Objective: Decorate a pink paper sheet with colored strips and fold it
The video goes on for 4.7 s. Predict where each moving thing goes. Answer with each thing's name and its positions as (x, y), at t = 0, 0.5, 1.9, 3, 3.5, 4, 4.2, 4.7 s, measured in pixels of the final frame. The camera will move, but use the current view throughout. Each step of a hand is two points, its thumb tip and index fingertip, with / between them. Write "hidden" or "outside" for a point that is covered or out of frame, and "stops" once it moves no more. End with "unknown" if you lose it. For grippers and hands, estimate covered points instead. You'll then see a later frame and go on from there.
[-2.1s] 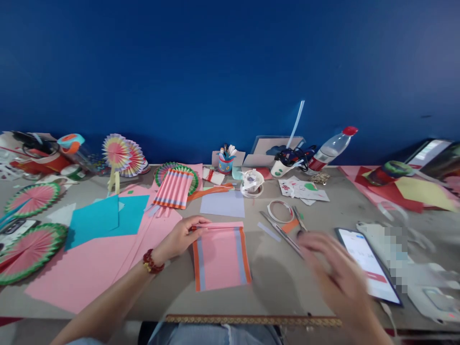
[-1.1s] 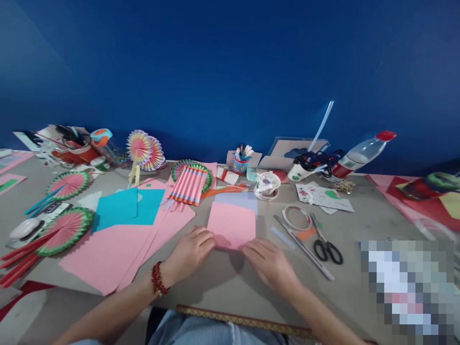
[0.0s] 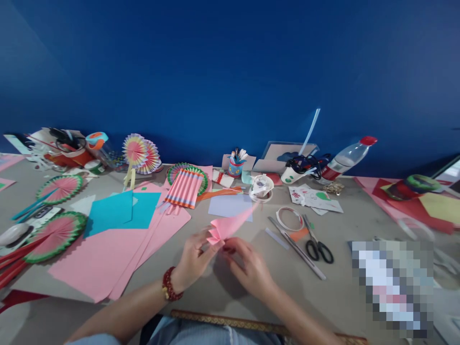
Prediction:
pink paper sheet with orange and lavender strips: (229, 226) (228, 225) (229, 238) stops
left hand: (220, 241)/(223, 242) (219, 238)/(228, 233) (212, 247)/(209, 251) (210, 244)/(209, 247) stops
right hand: (231, 256)/(229, 253) (244, 243)/(231, 237) (242, 253)/(240, 254) stops

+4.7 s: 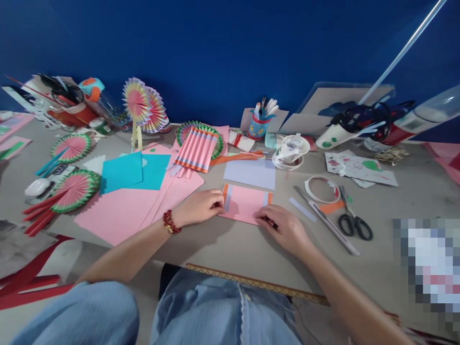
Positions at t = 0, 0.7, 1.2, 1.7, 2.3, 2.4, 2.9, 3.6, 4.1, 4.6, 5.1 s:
pink paper sheet with orange and lavender strips: (246, 204) (247, 205) (247, 205) (246, 204) (246, 205) (246, 205) (247, 204) (247, 204) (246, 205) (247, 203) (250, 191)
left hand: (224, 209)/(220, 211) (226, 211)/(219, 212) (226, 211)/(220, 212) (225, 210)/(221, 212) (226, 210)/(220, 212) (226, 210)/(220, 212) (222, 212)/(234, 213) (222, 222)/(248, 224) (212, 228)/(226, 215) (208, 219)/(215, 208) (235, 217)/(241, 210)
right hand: (260, 219)/(257, 220) (260, 219)/(258, 221) (266, 219)/(261, 221) (270, 219)/(266, 223) (269, 221)/(268, 223) (270, 221)/(268, 223) (272, 222)/(258, 222) (278, 230)/(259, 223) (289, 237)/(268, 226) (266, 225)/(263, 224) (237, 230)/(236, 220)

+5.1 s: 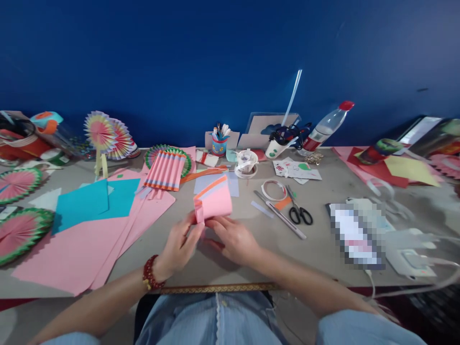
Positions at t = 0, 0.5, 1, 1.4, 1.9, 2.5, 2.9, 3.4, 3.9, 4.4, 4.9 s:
pink paper sheet with orange and lavender strips: (213, 200) (209, 211) (209, 206) (211, 212) (213, 215) (213, 215) (214, 215) (213, 215) (213, 212) stops
left hand: (201, 225)/(208, 219) (198, 214)/(205, 210) (190, 214)/(197, 210) (191, 223)/(197, 221) (191, 229)/(194, 230) (192, 228)/(194, 228) (194, 229)/(195, 229) (194, 228)/(194, 229) (195, 226)/(193, 227) (196, 221)/(196, 223) (195, 217)/(195, 219)
right hand: (207, 239)/(205, 229) (218, 220)/(209, 212) (226, 218)/(217, 216) (234, 223)/(225, 223) (230, 230)/(225, 230) (227, 232)/(224, 232) (232, 230)/(226, 231) (231, 231)/(227, 230) (229, 228)/(227, 229) (230, 223)/(228, 226) (229, 220)/(229, 221)

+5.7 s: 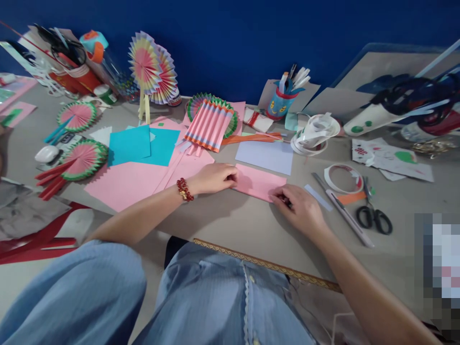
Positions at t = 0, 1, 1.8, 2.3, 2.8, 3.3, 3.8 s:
left hand: (233, 182)/(233, 184) (236, 183)/(233, 185) (236, 184)/(233, 185) (236, 183)/(235, 182) (230, 186)/(263, 195) (234, 208)/(255, 195) (225, 209)/(242, 188)
right hand: (274, 197)/(273, 199) (278, 197)/(275, 199) (276, 199)/(275, 201) (279, 200)/(267, 195) (278, 200)/(263, 196) (277, 202)/(261, 197) (284, 211)/(270, 199)

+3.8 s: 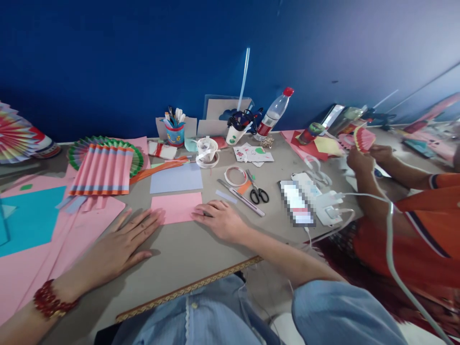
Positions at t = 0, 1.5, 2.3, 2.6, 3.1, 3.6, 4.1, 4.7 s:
pink paper sheet with orange and lavender strips: (177, 207) (176, 208) (176, 207) (178, 209) (177, 210) (176, 210) (173, 218) (159, 210)
left hand: (152, 251)/(162, 221) (151, 255)/(158, 223) (164, 253)/(169, 221) (173, 256)/(177, 220) unknown
right hand: (206, 221)/(192, 217) (203, 240)/(199, 215) (196, 240)/(194, 214) (187, 249)/(185, 217) (191, 256)/(186, 218) (198, 253)/(191, 218) (183, 236)/(183, 225) (180, 227)/(178, 227)

